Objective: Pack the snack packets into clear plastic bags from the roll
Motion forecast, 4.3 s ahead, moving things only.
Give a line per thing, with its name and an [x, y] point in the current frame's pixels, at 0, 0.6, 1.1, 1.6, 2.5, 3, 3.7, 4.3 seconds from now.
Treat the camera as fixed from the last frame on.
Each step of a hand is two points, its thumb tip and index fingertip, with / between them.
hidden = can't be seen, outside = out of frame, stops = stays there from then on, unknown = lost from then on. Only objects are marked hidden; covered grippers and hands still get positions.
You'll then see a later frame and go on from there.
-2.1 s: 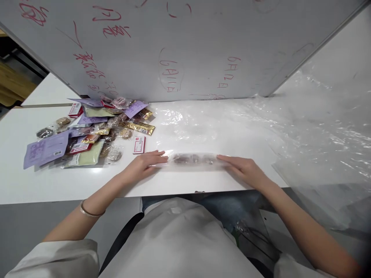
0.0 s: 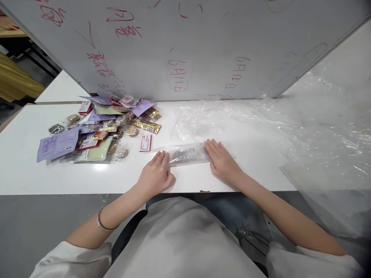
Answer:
clear bag of round brown snacks: [187, 154] [195, 137] [198, 139] [199, 138] [205, 148] [317, 102] hidden hidden
left hand: [166, 168]/[171, 153] [170, 145]/[174, 131] [191, 149]/[191, 139] [191, 139]/[194, 140] [201, 145]/[204, 142] [213, 139]/[217, 141] unknown
right hand: [211, 161]/[202, 143] [216, 146]/[228, 120] [208, 149]/[215, 131] [216, 153]/[223, 127] [228, 162]/[215, 139] [331, 100]/[323, 96] [296, 77]/[300, 79] [210, 120]/[213, 117]

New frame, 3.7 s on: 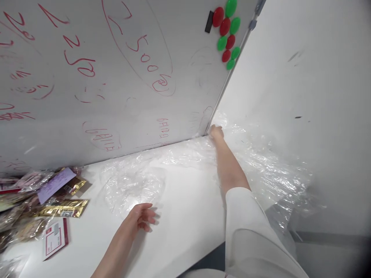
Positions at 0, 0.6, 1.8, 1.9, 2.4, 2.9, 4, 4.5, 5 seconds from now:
clear plastic bag: [134, 185] [134, 185] [133, 235] [150, 229] [131, 232] [107, 268] stops
purple snack packet: [56, 185] [56, 185] [56, 185] [56, 185] [59, 187] [58, 214] [127, 247] outside outside
long gold snack packet: [61, 208] [61, 208] [61, 208] [61, 208] [61, 208] hidden [10, 208] [154, 214] [142, 220]
right hand: [209, 124]/[213, 124] [148, 179]/[155, 171] [161, 159]/[164, 150] [164, 158]/[165, 145] [131, 254]/[119, 227] [116, 225]/[125, 184] [151, 215]/[152, 203] [171, 240]/[168, 232] [162, 230]/[159, 232]

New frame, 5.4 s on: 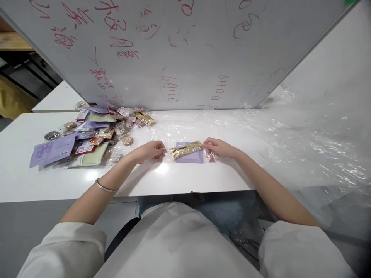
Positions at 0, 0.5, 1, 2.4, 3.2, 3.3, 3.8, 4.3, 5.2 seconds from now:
clear plastic bag: [187, 147] [189, 146] [191, 142] [196, 153] [193, 143] [192, 139] [195, 124] [191, 123] [322, 88]
purple snack packet: [190, 154] [193, 151] [192, 147] [200, 154] [199, 143] [197, 137] [199, 122] [191, 121] [319, 91]
long gold snack packet: [186, 150] [192, 145] [189, 145] [185, 150] [194, 146] [193, 140] [194, 125] [190, 127] [320, 90]
left hand: [165, 151]/[164, 153] [180, 169]/[192, 157] [175, 150]/[188, 147] [165, 153]/[174, 151] [177, 157]/[181, 145] [176, 150]/[179, 139] [173, 135]/[176, 123] [182, 134]/[187, 127] [187, 134]/[193, 138]
right hand: [202, 145]/[204, 148] [206, 145]/[205, 147] [208, 149]/[195, 146] [220, 163]/[211, 154] [217, 151]/[214, 135] [216, 140]/[215, 129] [215, 118]/[202, 119] [198, 122]/[197, 121] [317, 86]/[320, 81]

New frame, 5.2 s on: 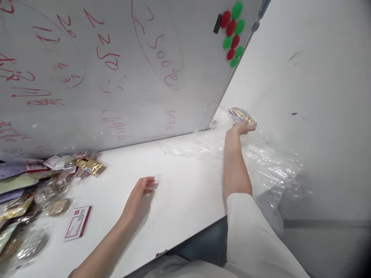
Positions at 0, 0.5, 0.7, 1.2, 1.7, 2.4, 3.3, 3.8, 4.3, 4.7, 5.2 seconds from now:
clear plastic bag: [200, 147] [200, 147] [200, 147] [166, 177] [138, 198] [146, 202] [149, 194] [149, 194] [149, 194] [149, 194] [151, 187]
red and white snack packet: [78, 222] [78, 222] [78, 222] [78, 222] [78, 222] [81, 221] [143, 206] stops
left hand: [143, 178]/[153, 179] [147, 178]/[155, 181] [151, 181]/[155, 182] [139, 180]/[147, 169] [125, 178]/[131, 175] [82, 212]/[75, 208] [103, 195]/[95, 186] [71, 201]/[72, 189] [158, 195]/[163, 180] [127, 265]/[135, 205] [94, 219]/[92, 218]

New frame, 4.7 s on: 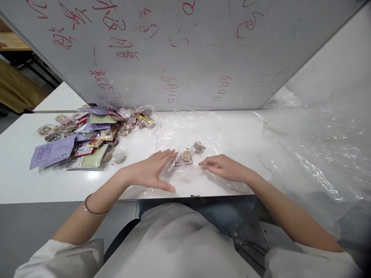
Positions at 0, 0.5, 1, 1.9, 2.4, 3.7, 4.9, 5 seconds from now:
clear plastic bag: [190, 153] [190, 147] [187, 142] [187, 143] [188, 147] [188, 149] [191, 144] [194, 143]
red and white snack packet: [183, 160] [183, 160] [183, 160] [185, 152] [184, 146] [183, 151] [187, 141] [187, 141]
round tan snack in clear wrapper: [186, 156] [186, 156] [186, 156] [183, 146] [183, 153] [182, 147] hidden hidden
left hand: [174, 188]/[179, 154] [153, 152]/[150, 152] [150, 147]/[149, 145] [164, 152]/[175, 150] [153, 149]/[155, 152] [159, 151]/[165, 150] [156, 139]/[163, 134] [171, 137]/[178, 136]
right hand: [206, 167]/[201, 169] [232, 167]/[231, 170] [219, 142]/[228, 144] [214, 150]/[203, 148] [222, 145]/[223, 146] [217, 153]/[208, 153] [187, 151]/[182, 138] [185, 152]/[182, 137]

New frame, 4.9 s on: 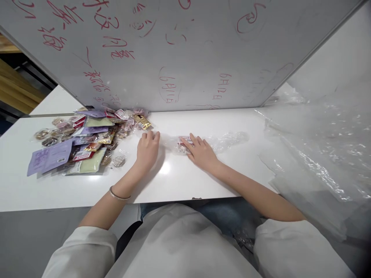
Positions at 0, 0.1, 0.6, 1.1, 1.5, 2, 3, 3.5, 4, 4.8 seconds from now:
clear plastic bag: [191, 144] [195, 144] [210, 152] [211, 153] [213, 151] [200, 147] [284, 94] hidden hidden hidden
red and white snack packet: [187, 142] [187, 142] [188, 143] [190, 144] [191, 145] [194, 148] hidden hidden hidden hidden
clear plastic bag: hidden hidden hidden hidden hidden hidden hidden [283, 149] [240, 145] [198, 135]
left hand: [155, 141]/[162, 135] [171, 139]/[177, 137] [205, 153]/[206, 155] [204, 153]/[202, 146] [205, 152]/[206, 152] [201, 166]/[204, 163] [194, 139]/[200, 138] [197, 141]/[202, 142] [192, 134]/[196, 137] [157, 127]/[156, 114]
right hand: [187, 151]/[182, 138] [185, 153]/[181, 138] [218, 150]/[215, 145] [225, 151]/[234, 152] [229, 143]/[235, 144] [204, 152]/[201, 152] [282, 90]/[279, 90] [267, 115]/[273, 108] [212, 148]/[209, 139] [227, 130]/[224, 139]

